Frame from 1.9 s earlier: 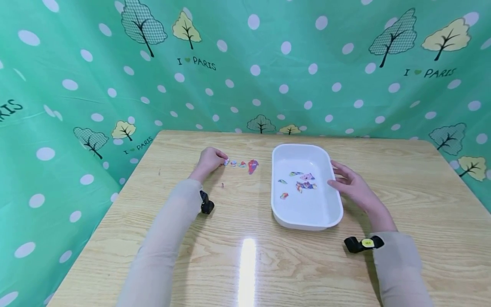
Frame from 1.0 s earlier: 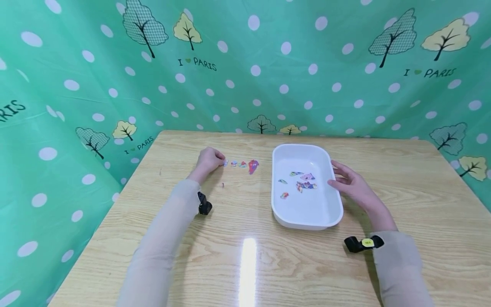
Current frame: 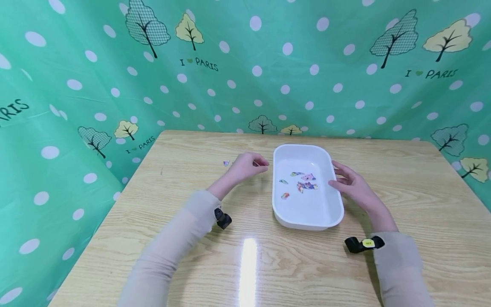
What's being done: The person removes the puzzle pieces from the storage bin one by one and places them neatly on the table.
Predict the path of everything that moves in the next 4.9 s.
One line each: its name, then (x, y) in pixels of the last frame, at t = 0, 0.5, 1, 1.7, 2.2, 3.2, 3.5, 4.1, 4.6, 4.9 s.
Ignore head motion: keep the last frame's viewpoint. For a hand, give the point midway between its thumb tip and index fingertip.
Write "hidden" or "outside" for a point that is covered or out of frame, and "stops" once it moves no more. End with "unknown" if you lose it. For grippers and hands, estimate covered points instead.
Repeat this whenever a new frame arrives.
small red-orange puzzle piece: (285, 196) (285, 196) (285, 196) hidden hidden (292, 173) (287, 173) (251, 158) (230, 156) (220, 160)
left hand: (265, 167) (295, 185) (290, 195) (286, 195) (286, 196) (297, 182) (290, 173) (254, 160) (228, 155) (217, 157)

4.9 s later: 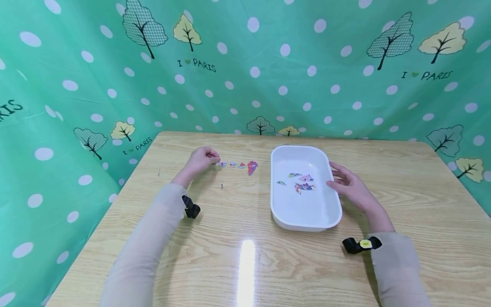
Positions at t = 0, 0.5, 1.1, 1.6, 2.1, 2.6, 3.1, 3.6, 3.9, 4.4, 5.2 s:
left hand: (215, 159) (212, 162) (213, 161) (212, 161) (215, 158) (230, 156) (261, 160) (287, 177) (296, 184) (298, 191) (294, 193)

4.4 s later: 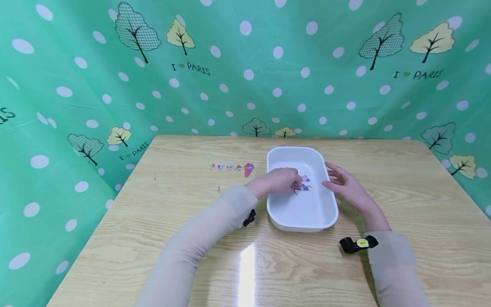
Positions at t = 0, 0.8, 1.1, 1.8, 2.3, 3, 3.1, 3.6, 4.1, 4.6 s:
small orange-and-white puzzle piece: (295, 192) (292, 192) (292, 192) (296, 185) (298, 181) (277, 166) (273, 163) (254, 169) (255, 182) (257, 182)
left hand: (295, 191) (291, 194) (290, 194) (296, 188) (299, 181) (278, 167) (273, 164) (254, 168) (250, 178) (256, 183)

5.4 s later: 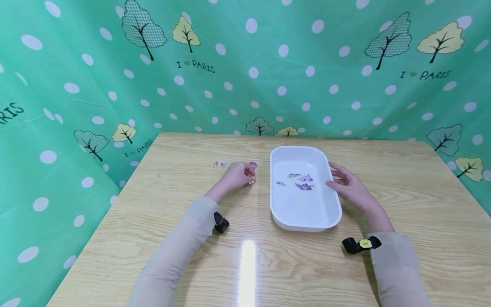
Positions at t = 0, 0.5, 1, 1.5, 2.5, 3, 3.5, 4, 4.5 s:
left hand: (251, 180) (244, 182) (243, 183) (244, 177) (284, 170) (302, 182) (303, 187) stops

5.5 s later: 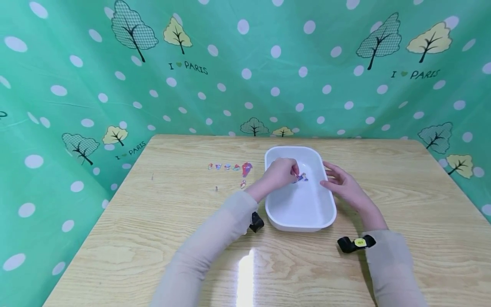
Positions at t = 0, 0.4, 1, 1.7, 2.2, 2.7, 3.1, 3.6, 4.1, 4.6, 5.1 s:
large purple multicolored puzzle piece: (300, 177) (293, 170) (264, 163) (237, 171) (233, 178) (233, 179) (234, 179) (234, 179) hidden hidden hidden
left hand: (295, 178) (289, 172) (260, 163) (232, 171) (230, 177) (230, 179) (230, 181) (230, 177) (250, 168) (275, 167) (282, 181)

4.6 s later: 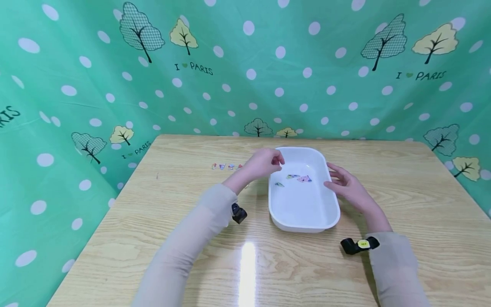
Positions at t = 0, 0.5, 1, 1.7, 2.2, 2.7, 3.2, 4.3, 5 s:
small green-blue puzzle piece: (279, 184) (279, 184) hidden hidden hidden (290, 170) (292, 169) (264, 166) (234, 171)
left hand: (279, 167) (286, 182) (277, 183) (279, 182) (288, 177) (291, 172) (291, 172) (262, 169) (232, 173)

